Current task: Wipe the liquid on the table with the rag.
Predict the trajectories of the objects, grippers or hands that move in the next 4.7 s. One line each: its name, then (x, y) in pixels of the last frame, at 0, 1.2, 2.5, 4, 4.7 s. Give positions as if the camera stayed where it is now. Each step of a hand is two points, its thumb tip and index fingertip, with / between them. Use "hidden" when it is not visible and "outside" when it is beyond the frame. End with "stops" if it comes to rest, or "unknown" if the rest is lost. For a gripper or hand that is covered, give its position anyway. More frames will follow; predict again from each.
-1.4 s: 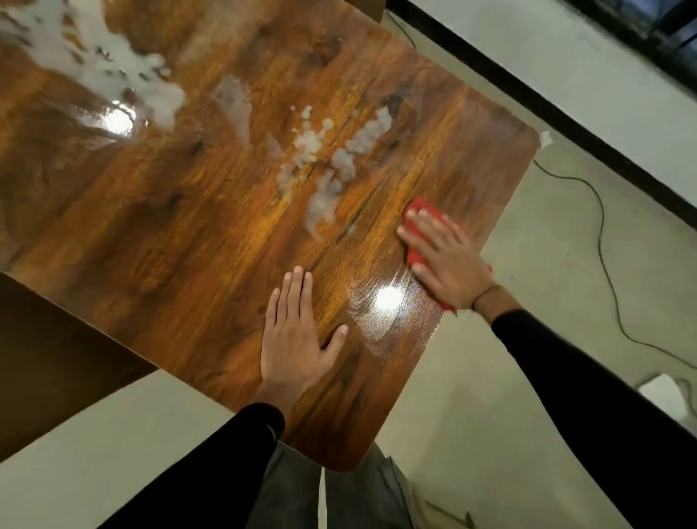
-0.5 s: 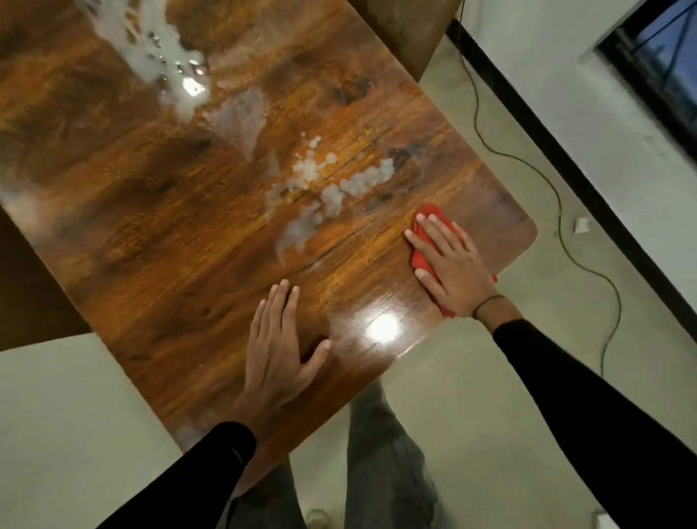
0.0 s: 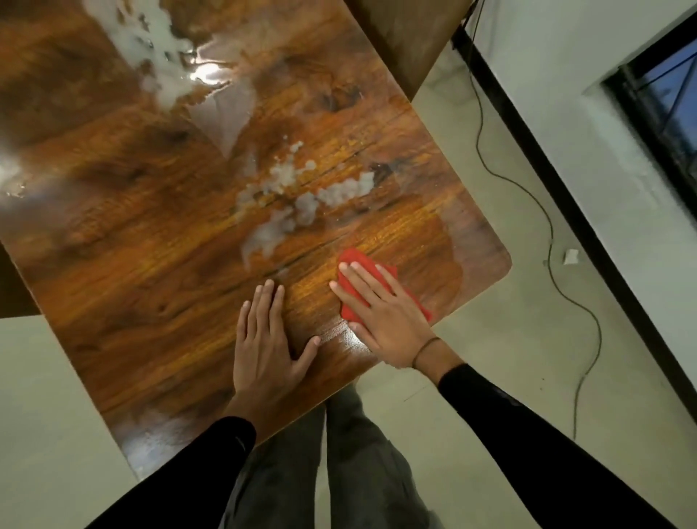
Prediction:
red rag: (374, 292) (444, 194) (280, 242) (271, 279) (241, 231)
left hand: (315, 332)/(273, 288) (298, 321)/(230, 292) (282, 314)/(210, 299) (280, 322)/(211, 302) (282, 325)/(212, 300)
right hand: (348, 317)/(335, 272) (412, 203)/(435, 152) (258, 272)/(237, 228) (259, 318)/(226, 280) (223, 263)/(205, 216)

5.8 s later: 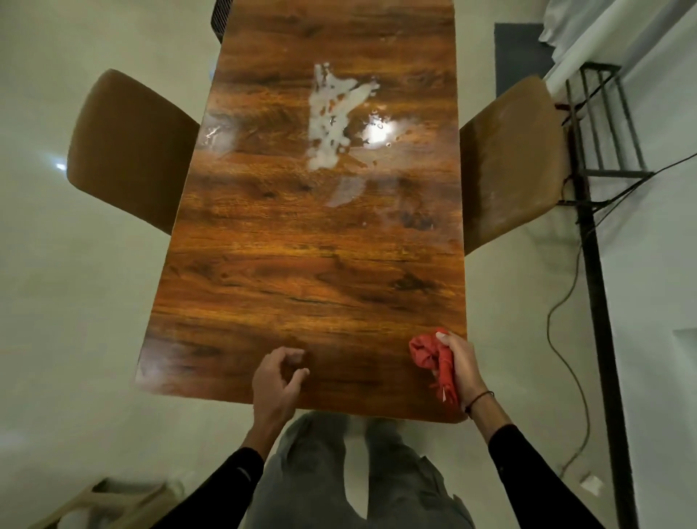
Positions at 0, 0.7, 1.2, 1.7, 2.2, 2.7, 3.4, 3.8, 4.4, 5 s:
red rag: (435, 361) (466, 321) (521, 265) (455, 249) (387, 318) (429, 346) (420, 250) (417, 189) (406, 202) (421, 200)
left hand: (306, 369)/(305, 358) (397, 340)/(389, 337) (445, 320)/(440, 318) (408, 307)/(404, 305) (365, 399)/(367, 388) (366, 397)/(368, 381) (393, 295)/(388, 294) (397, 266)/(381, 267) (384, 248)/(366, 248) (354, 234)/(331, 234)
right hand: (436, 334)/(429, 335) (462, 291)/(450, 298) (515, 234)/(490, 257) (447, 242)/(424, 231) (387, 343)/(354, 321) (450, 363)/(419, 376) (411, 271)/(389, 246) (406, 202)/(391, 178) (401, 222)/(379, 199) (412, 217)/(397, 191)

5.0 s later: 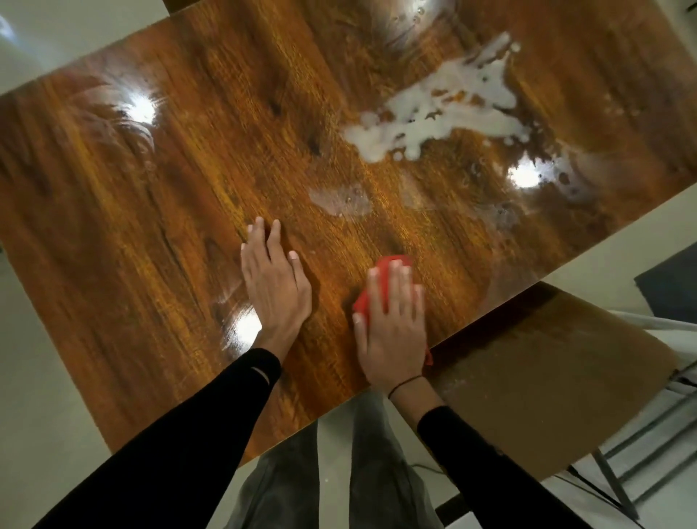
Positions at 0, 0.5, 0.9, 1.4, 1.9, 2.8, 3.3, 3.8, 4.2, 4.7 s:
red rag: (387, 303) (321, 191) (377, 229) (320, 115) (370, 178) (380, 209) (427, 132) (324, 115) (363, 36) (352, 174)
left hand: (285, 250)/(268, 222) (272, 240)/(253, 217) (308, 251)/(252, 211) (307, 248)/(254, 211) (307, 248)/(253, 209) (305, 151)/(286, 114) (300, 149)/(274, 109) (288, 147)/(269, 111) (297, 147)/(264, 109) (289, 150)/(264, 110)
right hand: (358, 306)/(380, 266) (294, 201)/(298, 158) (349, 237)/(361, 194) (291, 120)/(293, 79) (342, 184)/(356, 142) (351, 213)/(369, 173) (404, 119)/(434, 90) (294, 123)/(297, 83) (336, 22)/outside (323, 178)/(343, 139)

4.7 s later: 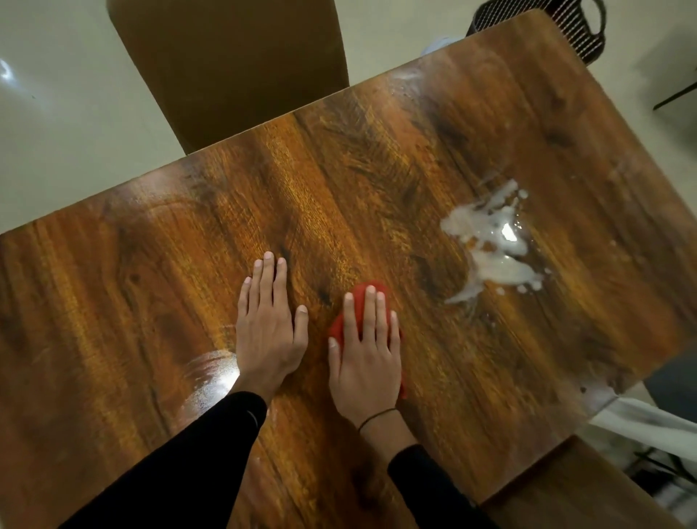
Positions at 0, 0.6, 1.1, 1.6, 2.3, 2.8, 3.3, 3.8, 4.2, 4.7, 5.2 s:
red rag: (365, 330) (455, 322) (421, 312) (471, 403) (522, 431) (543, 395) (469, 447) (620, 343) (523, 400) (573, 313) (532, 354)
left hand: (298, 303)/(273, 260) (298, 303)/(274, 259) (304, 310)/(288, 267) (411, 357)/(408, 317) (416, 363)/(404, 317) (416, 363)/(406, 318) (416, 364)/(406, 317) (418, 364)/(406, 318) (419, 364)/(406, 316) (418, 364)/(405, 317) (470, 349)/(445, 311)
right hand: (333, 334)/(356, 292) (438, 305)/(473, 280) (396, 308)/(420, 271) (444, 388)/(481, 359) (497, 405)/(544, 390) (530, 372)/(572, 358) (444, 430)/(484, 396) (611, 327)/(649, 314) (493, 392)/(525, 357) (554, 299)/(583, 272) (506, 369)/(502, 323)

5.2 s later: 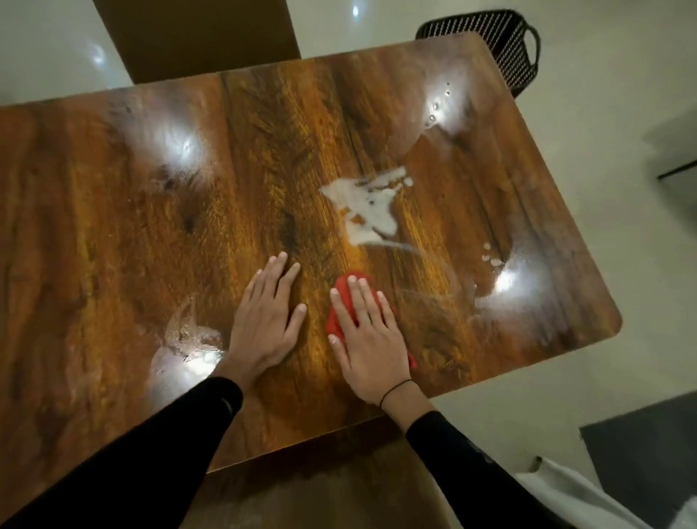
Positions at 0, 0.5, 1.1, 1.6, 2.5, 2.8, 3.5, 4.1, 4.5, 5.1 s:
red rag: (360, 321) (399, 242) (339, 265) (370, 173) (435, 183) (441, 259) (482, 298) (449, 325) (389, 317) (538, 268)
left hand: (301, 300)/(291, 261) (307, 290)/(287, 254) (302, 289)/(286, 252) (319, 241)/(293, 213) (324, 245)/(300, 211) (324, 245)/(300, 211) (324, 247)/(300, 213) (323, 247)/(301, 214) (324, 246)/(302, 212) (435, 277)/(425, 248)
right hand: (331, 328)/(339, 284) (374, 237)/(391, 203) (312, 278)/(312, 237) (347, 174)/(354, 141) (416, 178)/(430, 149) (416, 257)/(434, 222) (460, 280)/(492, 256) (426, 338)/(425, 294) (370, 342)/(355, 299) (509, 266)/(519, 233)

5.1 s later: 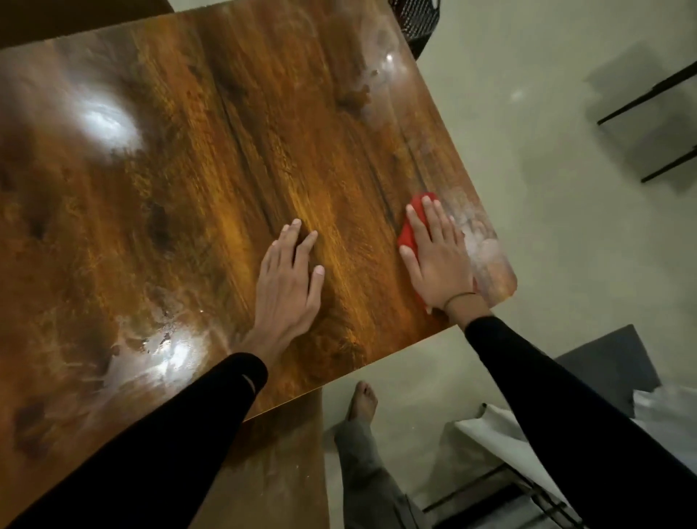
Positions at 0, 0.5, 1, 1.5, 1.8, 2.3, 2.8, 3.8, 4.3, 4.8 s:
red rag: (430, 240) (448, 290) (461, 212) (463, 209) (400, 150) (428, 121) (359, 79) (318, 38) (193, 36) (285, 88)
left hand: (318, 262)/(310, 231) (341, 247)/(321, 212) (344, 249)/(321, 212) (342, 251)/(319, 215) (340, 253)/(317, 216) (322, 181)/(297, 157) (308, 126)/(271, 98) (308, 128)/(270, 101) (309, 124)/(272, 99) (303, 127)/(279, 115)
right hand: (401, 241)/(412, 204) (419, 298)/(425, 254) (431, 210)/(445, 174) (438, 202)/(455, 169) (375, 152)/(378, 116) (399, 123)/(402, 86) (341, 96)/(325, 60) (302, 53)/(280, 23) (164, 48)/(140, 18) (273, 105)/(244, 88)

